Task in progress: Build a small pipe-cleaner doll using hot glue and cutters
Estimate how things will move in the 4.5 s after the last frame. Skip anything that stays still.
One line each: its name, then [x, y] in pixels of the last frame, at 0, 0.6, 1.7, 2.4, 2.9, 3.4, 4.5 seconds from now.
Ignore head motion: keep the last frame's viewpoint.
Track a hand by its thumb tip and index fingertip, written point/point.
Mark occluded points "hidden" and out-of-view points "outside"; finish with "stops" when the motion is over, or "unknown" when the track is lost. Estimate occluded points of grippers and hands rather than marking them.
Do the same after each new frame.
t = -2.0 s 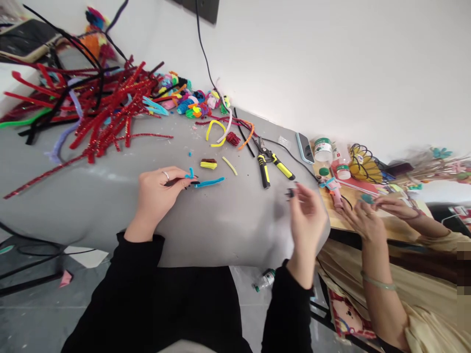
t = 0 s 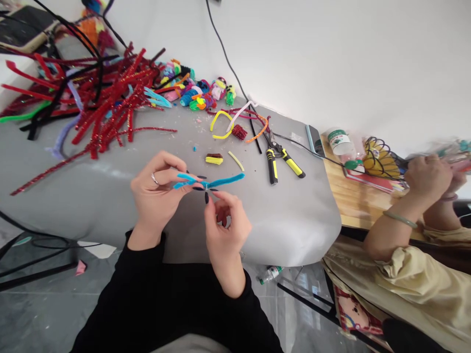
blue pipe-cleaner piece: [208, 185] [207, 183] [208, 184] [208, 185] [210, 179] [200, 180] [212, 198]
left hand: [208, 185]/[199, 182] [205, 179]/[200, 180] [207, 178]/[201, 184] [204, 175]/[196, 180] [201, 173]/[197, 179] [195, 169]/[186, 178] [209, 187]/[205, 193]
right hand: [214, 199]/[210, 195] [210, 199]/[204, 198] [211, 195]/[206, 194] [210, 200]/[205, 199] [195, 207]/[194, 204] [209, 204]/[207, 202] [210, 202]/[211, 198]

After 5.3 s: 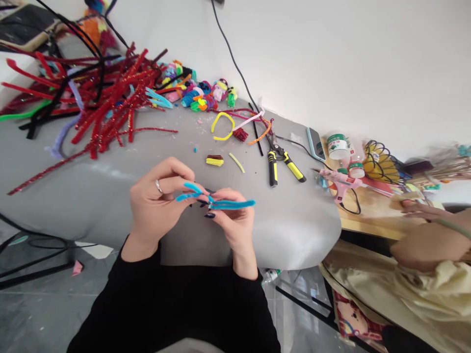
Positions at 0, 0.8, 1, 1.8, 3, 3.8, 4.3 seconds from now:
left hand: [211, 189]/[207, 195] [216, 195]/[213, 197] [216, 196]/[212, 196] [217, 199]/[214, 202] [219, 199]/[222, 207] [219, 196]/[215, 198] [222, 196]/[216, 196]
right hand: [206, 212]/[210, 198] [225, 210]/[225, 204] [226, 209]/[225, 205] [227, 206]/[223, 209] [222, 207]/[222, 215] [218, 206]/[217, 202] [219, 205]/[222, 202]

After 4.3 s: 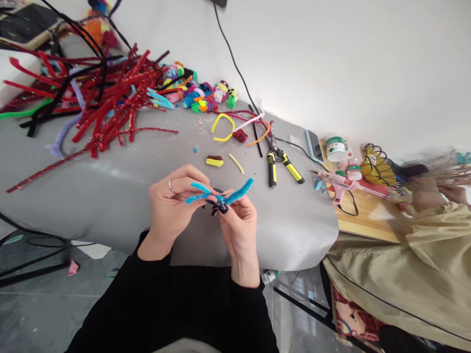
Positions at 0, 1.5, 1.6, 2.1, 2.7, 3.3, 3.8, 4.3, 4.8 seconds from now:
blue pipe-cleaner piece: [220, 199] [221, 183] [220, 184] [215, 188] [217, 190] [216, 195] [218, 195] [219, 203] [221, 200]
left hand: [222, 196]/[216, 196] [207, 168]/[213, 175] [211, 180]/[212, 173] [213, 190]/[205, 171] [211, 189]/[206, 174] [209, 191]/[208, 186] [212, 190]/[209, 187] [209, 197]/[218, 194] [211, 195]/[228, 189]
right hand: [218, 205]/[222, 202] [230, 201]/[229, 208] [231, 200]/[228, 208] [233, 199]/[225, 209] [233, 202]/[224, 210] [235, 205]/[226, 213] [220, 207]/[232, 184] [223, 209]/[216, 200] [225, 202]/[219, 199]

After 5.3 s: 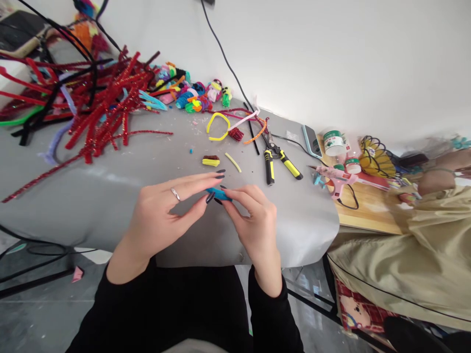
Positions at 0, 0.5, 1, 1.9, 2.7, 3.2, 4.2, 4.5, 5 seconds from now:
blue pipe-cleaner piece: [218, 194] [214, 193] [216, 194] [218, 200] [214, 206] stops
left hand: [205, 193]/[226, 182] [207, 189]/[216, 186] [206, 189]/[222, 186] [208, 196]/[224, 198] [210, 201]/[221, 203] [208, 199]/[216, 204] [211, 201]/[215, 208] stops
right hand: [224, 197]/[217, 195] [224, 195]/[214, 195] [224, 195]/[216, 196] [223, 198]/[214, 197] [221, 204]/[215, 208] [225, 205]/[218, 204] [222, 205]/[215, 208] stops

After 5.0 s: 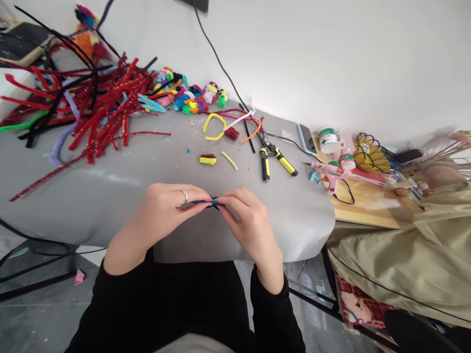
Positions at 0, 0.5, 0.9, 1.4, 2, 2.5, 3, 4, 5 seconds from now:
left hand: [206, 197]/[211, 204] [205, 196]/[211, 202] [204, 197]/[210, 208] [207, 199]/[211, 209] [203, 195]/[209, 199] [202, 193]/[207, 198] [200, 189]/[208, 196] [202, 192]/[206, 202] [196, 190]/[199, 190]

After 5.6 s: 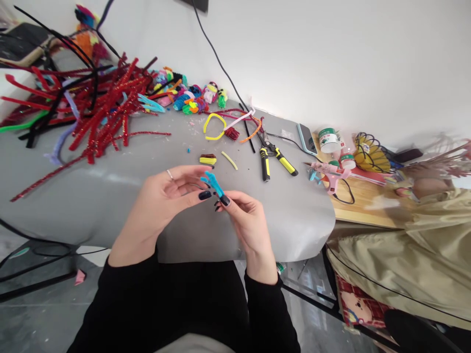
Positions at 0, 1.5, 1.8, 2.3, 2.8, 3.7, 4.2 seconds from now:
blue pipe-cleaner piece: [214, 184] [203, 193] [203, 194] [203, 198] [205, 200] [204, 204] [201, 206]
yellow and black cutters: [269, 152] [253, 209] [234, 226] [239, 226] [239, 225] [239, 235] [236, 235]
left hand: [213, 192]/[210, 175] [201, 195]/[209, 199] [202, 192]/[204, 207] [207, 198]/[205, 210] [209, 200]/[205, 214] [203, 206]/[208, 218] [202, 206]/[203, 223]
right hand: [220, 199]/[217, 196] [248, 226]/[255, 208] [232, 243]/[239, 221] [237, 243]/[241, 222] [242, 242]/[243, 225] [238, 255]/[236, 232] [233, 255]/[237, 237]

